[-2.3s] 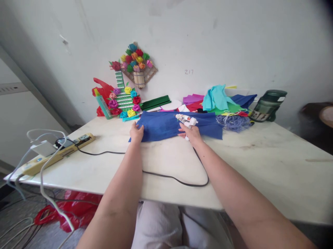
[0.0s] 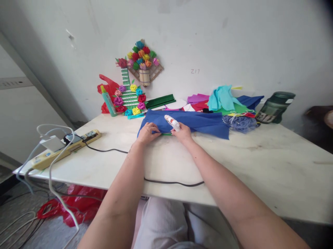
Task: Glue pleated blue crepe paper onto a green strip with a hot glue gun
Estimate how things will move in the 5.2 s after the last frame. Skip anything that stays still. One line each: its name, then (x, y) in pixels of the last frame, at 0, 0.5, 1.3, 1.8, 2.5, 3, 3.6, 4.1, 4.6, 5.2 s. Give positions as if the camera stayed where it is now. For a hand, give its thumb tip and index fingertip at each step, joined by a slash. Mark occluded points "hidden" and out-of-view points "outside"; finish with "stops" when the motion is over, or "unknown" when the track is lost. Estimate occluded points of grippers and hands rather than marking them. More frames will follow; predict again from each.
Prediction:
white hot glue gun: (173, 122) (177, 117) (178, 118) (179, 121) (180, 124) (179, 120) (187, 118) stops
long blue crepe paper sheet: (183, 121) (186, 121) (187, 120) (189, 121) (189, 119) (190, 121) (194, 123) stops
left hand: (161, 134)/(160, 133) (164, 130)/(163, 131) (161, 127)/(162, 124) (159, 127)/(159, 125) (153, 124)/(153, 123) (159, 126)/(160, 124) (163, 131)/(163, 131) (168, 138)/(166, 137) (165, 135)/(165, 136) (165, 137)/(164, 137)
right hand: (172, 131)/(172, 127) (173, 126)/(174, 125) (172, 126)/(174, 125) (175, 128)/(176, 131) (176, 129)/(176, 131) (173, 124)/(172, 125) (180, 119)/(179, 124) stops

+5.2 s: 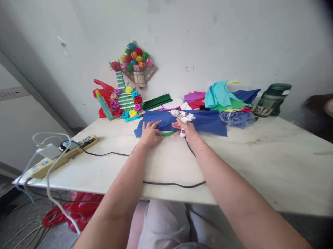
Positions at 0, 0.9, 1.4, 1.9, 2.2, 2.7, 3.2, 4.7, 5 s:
left hand: (162, 137)/(161, 137) (158, 133)/(158, 135) (158, 131)/(158, 133) (159, 131)/(159, 132) (160, 132)/(160, 133) (161, 131)/(160, 132) (155, 129)/(155, 128) stops

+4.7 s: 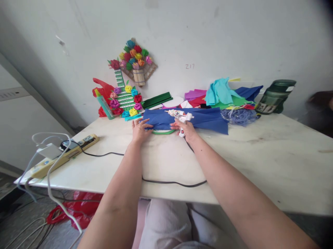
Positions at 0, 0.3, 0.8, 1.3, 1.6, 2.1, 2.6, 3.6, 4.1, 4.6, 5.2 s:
left hand: (152, 129)/(153, 127) (154, 128)/(154, 127) (156, 129)/(155, 127) (159, 129)/(159, 127) (159, 129)/(159, 127) (160, 129)/(161, 131) (161, 129)/(162, 131) (162, 129)/(163, 131) (164, 130)/(163, 131) (160, 129)/(160, 129) (159, 128)/(160, 130)

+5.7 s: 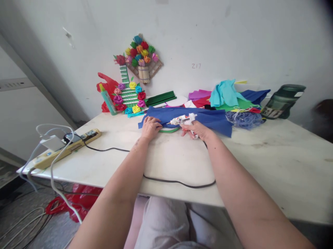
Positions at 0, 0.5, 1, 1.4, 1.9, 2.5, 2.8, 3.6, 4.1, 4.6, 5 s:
white hot glue gun: (185, 120) (180, 123) (178, 123) (178, 123) (180, 123) (182, 123) (180, 122) (174, 123) stops
curved green strip: (169, 131) (167, 131) (165, 132) (165, 132) (166, 131) (166, 132) (160, 131) stops
left hand: (162, 127)/(162, 127) (161, 126)/(162, 128) (162, 126)/(162, 128) (161, 126)/(162, 128) (161, 126)/(162, 128) (161, 126)/(162, 128) (159, 127)/(159, 126) (156, 125)/(157, 123) (151, 127)/(156, 123) (153, 124)/(156, 122) (153, 127)/(157, 127)
right hand: (180, 126)/(183, 131) (175, 129)/(179, 133) (172, 131)/(178, 134) (173, 131)/(179, 133) (176, 131)/(183, 133) (178, 130)/(185, 132) (176, 130)/(182, 133) (170, 131)/(173, 132) stops

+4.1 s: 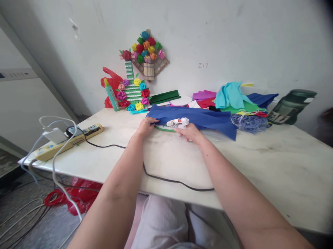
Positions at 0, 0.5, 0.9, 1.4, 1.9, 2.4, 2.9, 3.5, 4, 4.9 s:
white hot glue gun: (179, 122) (179, 123) (180, 122) (181, 121) (179, 123) (175, 123) (174, 123) (180, 123) (179, 123) (172, 121)
left hand: (154, 124)/(160, 121) (157, 122)/(159, 120) (156, 125)/(161, 125) (158, 127)/(165, 126) (156, 126)/(163, 124) (155, 125)/(161, 122) (154, 126)/(161, 121) stops

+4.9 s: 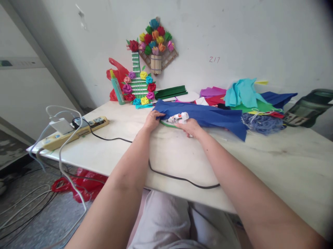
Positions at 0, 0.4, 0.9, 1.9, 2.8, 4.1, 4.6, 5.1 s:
white hot glue gun: (179, 118) (175, 116) (173, 116) (170, 116) (170, 116) (170, 115) stops
left hand: (159, 119)/(165, 115) (158, 119)/(164, 114) (157, 118)/(163, 113) (157, 115)/(161, 112) (159, 118)/(156, 119) (155, 119)/(155, 115) (156, 115)/(158, 114) (157, 113)/(159, 111)
right hand: (175, 125)/(179, 128) (170, 123)/(176, 127) (169, 123)/(173, 125) (165, 122)/(171, 125) (166, 122)/(171, 125) (164, 122)/(170, 125) stops

